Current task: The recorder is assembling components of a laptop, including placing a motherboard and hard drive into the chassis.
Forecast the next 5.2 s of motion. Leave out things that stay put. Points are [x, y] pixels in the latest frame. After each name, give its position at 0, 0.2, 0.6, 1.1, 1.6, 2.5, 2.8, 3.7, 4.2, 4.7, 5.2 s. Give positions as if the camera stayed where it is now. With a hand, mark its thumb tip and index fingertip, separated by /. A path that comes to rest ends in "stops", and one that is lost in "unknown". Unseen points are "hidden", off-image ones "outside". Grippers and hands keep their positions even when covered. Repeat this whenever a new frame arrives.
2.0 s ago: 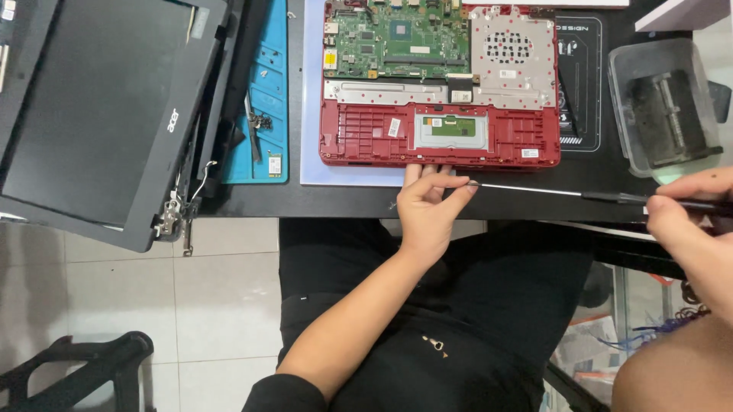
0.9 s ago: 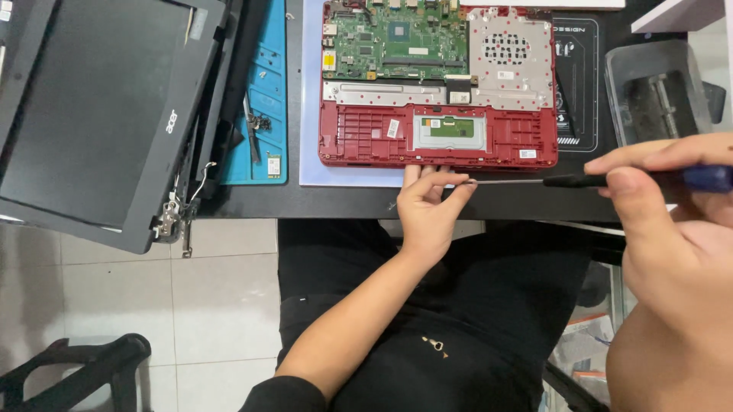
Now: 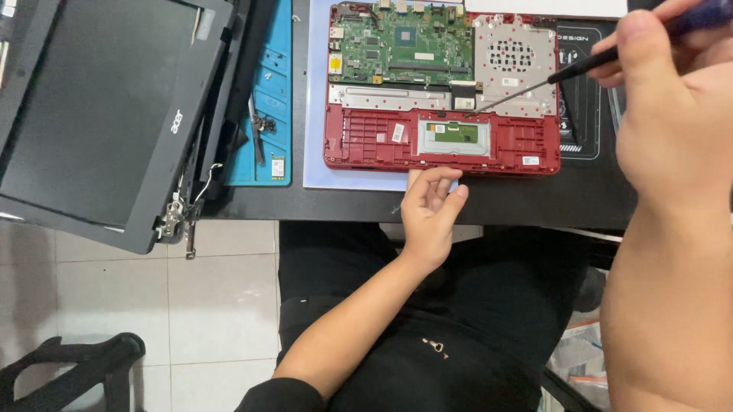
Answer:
long screwdriver with black and blue handle: [575, 70] [556, 65] [551, 61] [539, 55] [531, 52] [530, 50] [521, 49] [518, 45] [517, 48] [521, 42] [511, 47]
left hand: [463, 189]/[457, 174] [465, 190]/[460, 174] [468, 192]/[462, 175] [463, 172]/[405, 140] [454, 154]/[385, 127] [451, 157]/[377, 128] [451, 156]/[380, 126] [451, 154]/[380, 125] [452, 155]/[380, 125] stops
right hand: [643, 36]/[638, 42] [612, 41]/[618, 34] [594, 41]/[607, 34] [589, 36]/[580, 34] [597, 21]/[582, 13] [575, 15]/[573, 28] [570, 10]/[576, 27] [576, 10]/[577, 26] [571, 13]/[553, 19] [553, 10]/[543, 12] [543, 18]/[539, 16]

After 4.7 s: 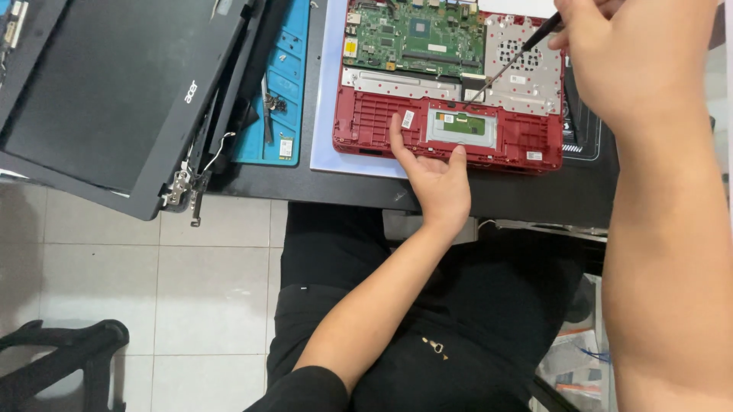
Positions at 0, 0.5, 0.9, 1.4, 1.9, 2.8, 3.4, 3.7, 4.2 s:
long screwdriver with black and blue handle: [541, 33] [531, 38] [630, 100] [592, 198] [589, 160] [577, 169] stops
left hand: [463, 150]/[394, 116] [463, 153]/[393, 119] [470, 141]/[403, 103] [449, 157]/[405, 126] [421, 171]/[388, 139] [269, 46]/[279, 39] [264, 47]/[270, 49] stops
right hand: [574, 2]/[564, 5] [563, 10]/[559, 8] [687, 102]/[669, 96] [632, 200]/[662, 189] [627, 164]/[660, 149] [613, 168]/[640, 151] stops

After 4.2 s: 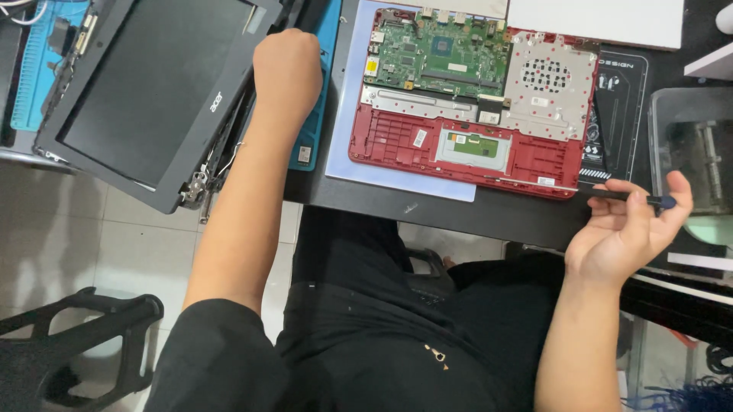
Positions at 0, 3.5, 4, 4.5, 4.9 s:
left hand: [300, 59]/[304, 59] outside unknown
right hand: [638, 196]/[670, 179] [622, 184]/[649, 172] [625, 181]/[652, 169] [638, 183]/[670, 169] [642, 192]/[675, 178]

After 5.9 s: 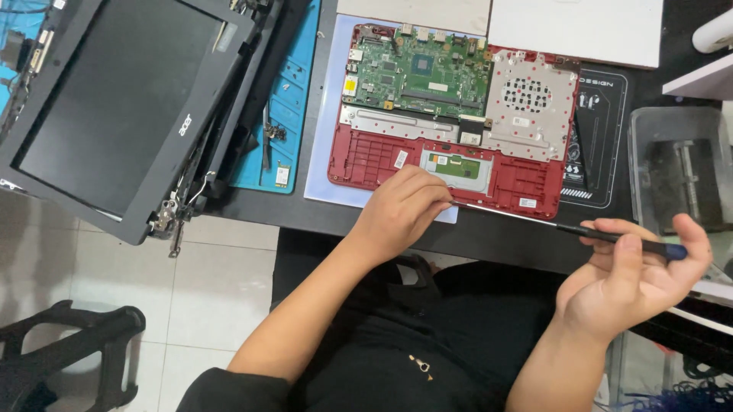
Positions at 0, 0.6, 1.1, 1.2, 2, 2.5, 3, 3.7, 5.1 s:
long screwdriver with black and blue handle: [588, 232] [587, 239] [585, 238] [585, 239] [575, 229] [632, 156] [600, 140] [578, 132] [580, 123]
left hand: [446, 207]/[444, 197] [445, 208]/[442, 199] [441, 208]/[441, 201] [440, 209]/[441, 201] [442, 212]/[447, 189] [465, 219]/[464, 173] stops
right hand: [629, 240]/[676, 229] [623, 250]/[679, 238] [624, 239]/[679, 235] [625, 238]/[678, 237] [626, 217]/[673, 221] [688, 144]/[677, 159] [636, 134]/[695, 98] [603, 117]/[639, 81] [614, 115]/[646, 109]

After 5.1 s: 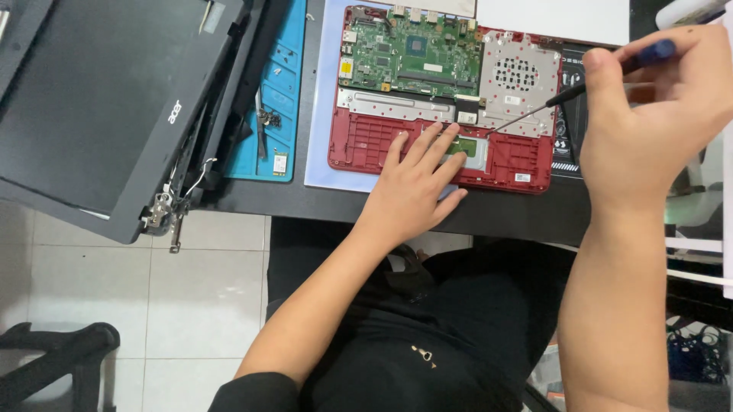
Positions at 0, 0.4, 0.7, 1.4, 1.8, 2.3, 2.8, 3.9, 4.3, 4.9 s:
long screwdriver with black and blue handle: [569, 94] [568, 97] [574, 97] [619, 105] [594, 101] [582, 105] [576, 107] [568, 96] [565, 96] [572, 93]
right hand: [600, 84]/[629, 76] [596, 56]/[619, 26] [590, 73]/[587, 79] [660, 111]/[678, 81] [627, 120]/[632, 96] [612, 107]/[623, 87] [601, 104]/[626, 85] [605, 75]/[622, 48] [596, 82]/[610, 47] [624, 69]/[616, 50]

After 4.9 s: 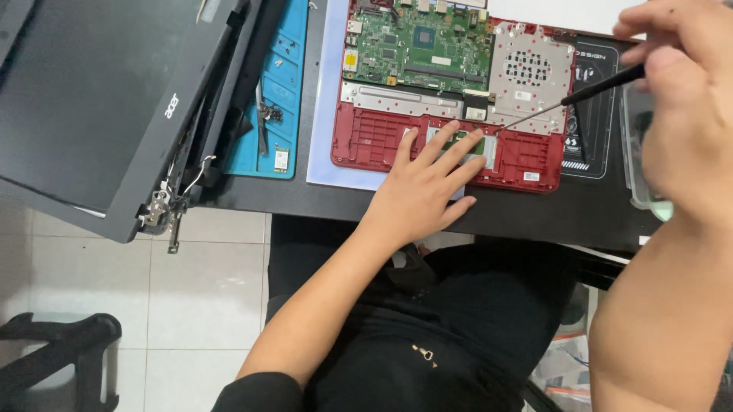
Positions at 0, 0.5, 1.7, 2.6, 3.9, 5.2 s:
long screwdriver with black and blue handle: [589, 92] [584, 95] [574, 93] [574, 96] [578, 183] [564, 177]
left hand: [470, 203]/[478, 158] [470, 203]/[478, 158] [470, 205]/[477, 163] [470, 207]/[475, 165] outside unknown
right hand: [645, 67]/[637, 47] [625, 66]/[625, 37] [596, 66]/[620, 43] [625, 93]/[640, 50] [618, 173]/[617, 175] [608, 165]/[605, 166]

